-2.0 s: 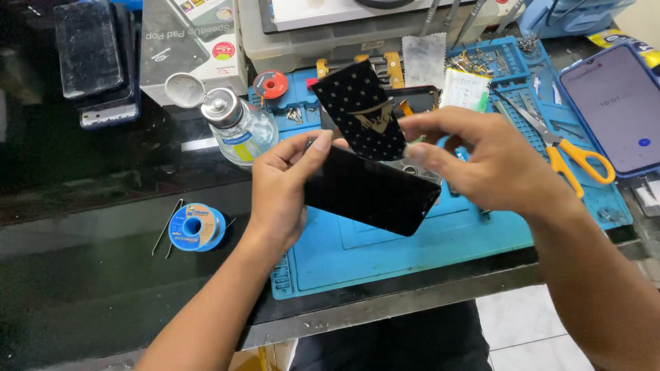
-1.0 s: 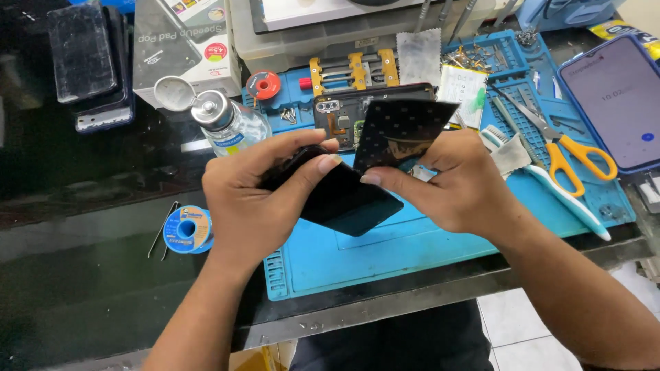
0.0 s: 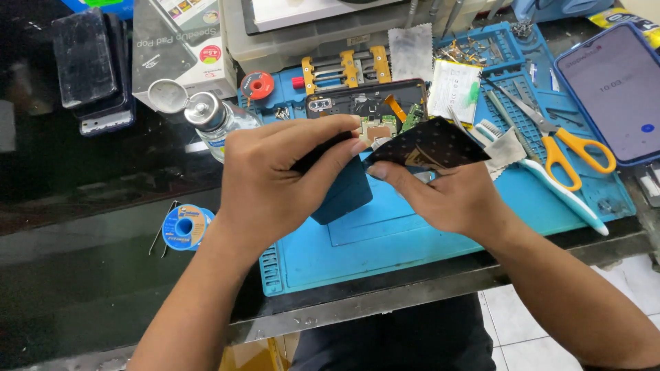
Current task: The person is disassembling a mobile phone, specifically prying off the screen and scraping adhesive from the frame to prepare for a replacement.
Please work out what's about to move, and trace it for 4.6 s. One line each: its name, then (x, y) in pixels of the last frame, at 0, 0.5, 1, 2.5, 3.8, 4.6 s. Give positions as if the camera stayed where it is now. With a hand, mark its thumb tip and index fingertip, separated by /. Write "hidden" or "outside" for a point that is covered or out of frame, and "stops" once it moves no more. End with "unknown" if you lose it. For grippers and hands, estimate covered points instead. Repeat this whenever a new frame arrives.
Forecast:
black phone screen assembly: (335, 182) (348, 175) (349, 176) (348, 174) (335, 177) (310, 188)
black and gold playing card: (428, 146) (426, 151) (421, 156) (405, 169) (407, 166) (333, 152)
left hand: (359, 142)/(354, 126) (377, 133)/(371, 112) (376, 131)/(370, 112) (370, 125)/(367, 107) (352, 131)/(344, 117) (299, 190)/(295, 177)
right hand: (374, 170)/(371, 148) (383, 163)/(381, 155) (382, 167)/(380, 157) (380, 182)/(375, 161) (372, 186)/(371, 181) (346, 181)/(372, 176)

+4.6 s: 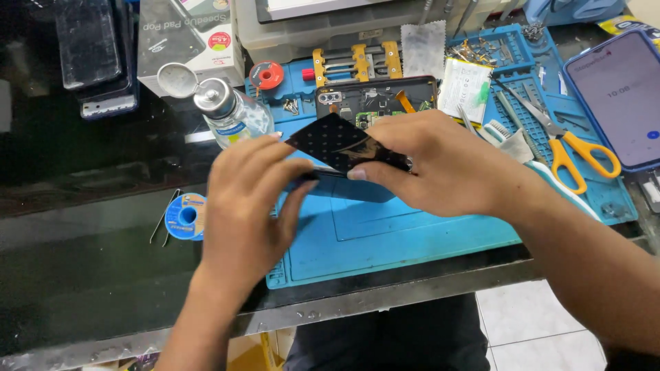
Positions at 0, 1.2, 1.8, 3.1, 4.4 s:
black phone screen assembly: (322, 179) (338, 189) (337, 187) (336, 189) (347, 188)
black and gold playing card: (345, 144) (341, 175) (370, 153) (350, 155) (382, 158)
left hand: (310, 181)/(307, 168) (334, 194)/(314, 174) (337, 189)/(301, 157) (364, 202)/(359, 179) (371, 203)/(358, 183)
right hand: (358, 174)/(384, 170) (353, 174)/(360, 172) (377, 179)/(366, 170) (383, 177)/(397, 171) (407, 175)/(420, 185)

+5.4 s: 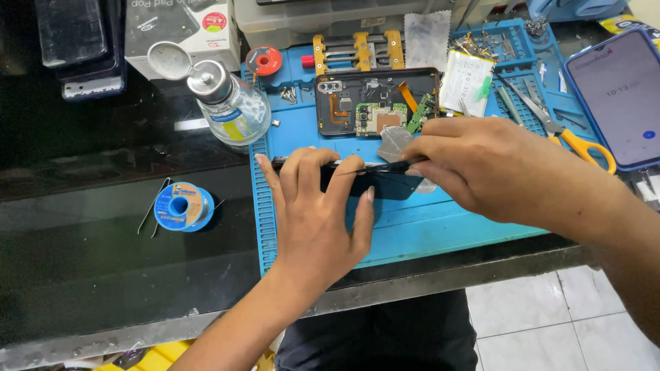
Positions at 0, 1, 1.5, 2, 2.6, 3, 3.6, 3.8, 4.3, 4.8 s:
black phone screen assembly: (351, 178) (351, 179) (354, 179) (354, 179) (353, 178) (353, 178) (351, 180) (346, 182) (346, 169) (346, 156)
black and gold playing card: (384, 167) (390, 175) (391, 171) (391, 174) (402, 170) (429, 160) (467, 165) (454, 180) (431, 133) (418, 118)
left hand: (366, 193)/(360, 168) (363, 194)/(360, 172) (363, 195)/(360, 171) (362, 194)/(361, 171) (361, 193)/(362, 173) (360, 194)/(361, 172) (360, 197)/(363, 174) (366, 206)/(365, 180) (370, 166)/(365, 154) (367, 147)/(366, 132)
right hand: (415, 175)/(406, 166) (421, 178)/(405, 165) (422, 174)/(406, 168) (426, 174)/(404, 166) (426, 182)/(399, 161) (439, 182)/(452, 175) (447, 185)/(461, 187) (443, 184)/(435, 170) (426, 155)/(423, 140) (414, 138)/(411, 119)

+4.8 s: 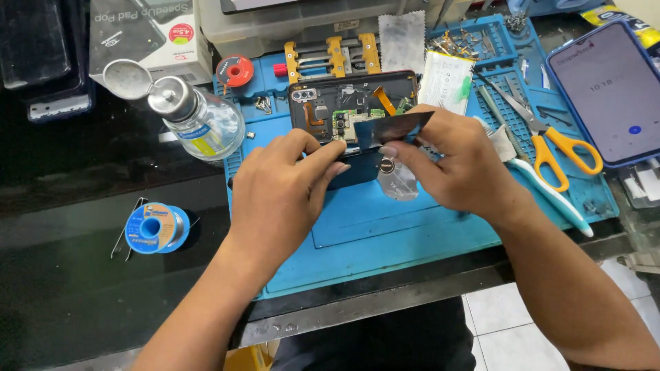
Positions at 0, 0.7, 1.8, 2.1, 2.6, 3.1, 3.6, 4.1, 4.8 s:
black phone screen assembly: (320, 171) (322, 169) (324, 172) (327, 172) (326, 168) (305, 178) stops
black and gold playing card: (392, 129) (408, 131) (410, 132) (406, 130) (403, 122) (391, 122) (402, 128) (407, 126) (401, 129)
left hand: (342, 160)/(339, 146) (343, 162)/(341, 145) (343, 154)/(348, 158) (337, 154)/(346, 160) (338, 152)/(346, 156) (361, 202)/(348, 153) (358, 195)/(346, 152) (355, 201)/(347, 152) (354, 202)/(345, 152)
right hand: (389, 150)/(385, 130) (397, 154)/(396, 139) (401, 158)/(405, 162) (402, 155)/(405, 162) (400, 154)/(398, 146) (395, 157)/(383, 144) (401, 160)/(405, 147) (393, 163)/(403, 151) (391, 171)/(395, 155)

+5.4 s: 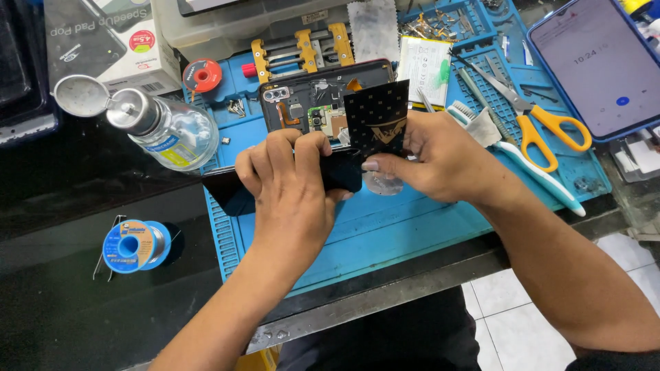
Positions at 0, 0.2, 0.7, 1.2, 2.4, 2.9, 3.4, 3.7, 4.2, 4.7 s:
black phone screen assembly: (283, 182) (282, 182) (282, 183) (282, 181) (297, 188) stops
black and gold playing card: (375, 120) (378, 123) (378, 125) (370, 113) (372, 111) (377, 110) (382, 112) (388, 114) (381, 107) (387, 112)
left hand: (340, 198)/(324, 149) (338, 197)/(323, 151) (339, 196)/(321, 152) (351, 203)/(319, 146) (358, 222)/(323, 152) (358, 212)/(321, 149) (358, 213)/(319, 148) (358, 213)/(317, 148) (357, 217)/(307, 151) (373, 219)/(303, 157)
right hand: (369, 166)/(366, 146) (371, 167)/(372, 148) (372, 166)/(378, 152) (367, 163)/(374, 164) (369, 170)/(382, 165) (370, 167)/(370, 152) (371, 168)/(384, 166) (369, 170)/(388, 174) (372, 169)/(374, 165) (377, 179)/(371, 162)

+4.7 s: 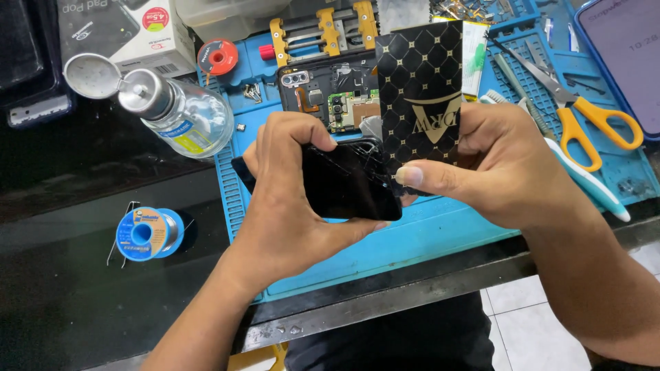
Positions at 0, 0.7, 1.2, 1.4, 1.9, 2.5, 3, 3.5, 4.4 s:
black phone screen assembly: (319, 181) (312, 178) (311, 179) (310, 179) (308, 180) (308, 179) (308, 175) (297, 187) (300, 184)
black and gold playing card: (420, 101) (449, 125) (454, 155) (454, 153) (451, 149) (448, 148) (442, 146) (434, 176) (434, 174)
flat metal pry tool: (376, 132) (376, 132) (376, 132) (376, 132) (376, 132) (376, 132) (376, 132) (376, 132) (388, 81)
left hand: (398, 218)/(326, 148) (378, 200)/(339, 149) (368, 205)/(358, 159) (370, 205)/(356, 156) (371, 202)/(354, 155) (371, 202)/(354, 155) (368, 205)/(353, 149) (340, 207)/(345, 176) (347, 205)/(349, 171)
right hand: (405, 175)/(399, 156) (412, 189)/(420, 173) (402, 188)/(410, 190) (403, 190)/(412, 190) (398, 190)/(408, 190) (398, 191)/(405, 192) (438, 190)/(434, 160) (407, 162)/(404, 123) (413, 64)/(387, 10)

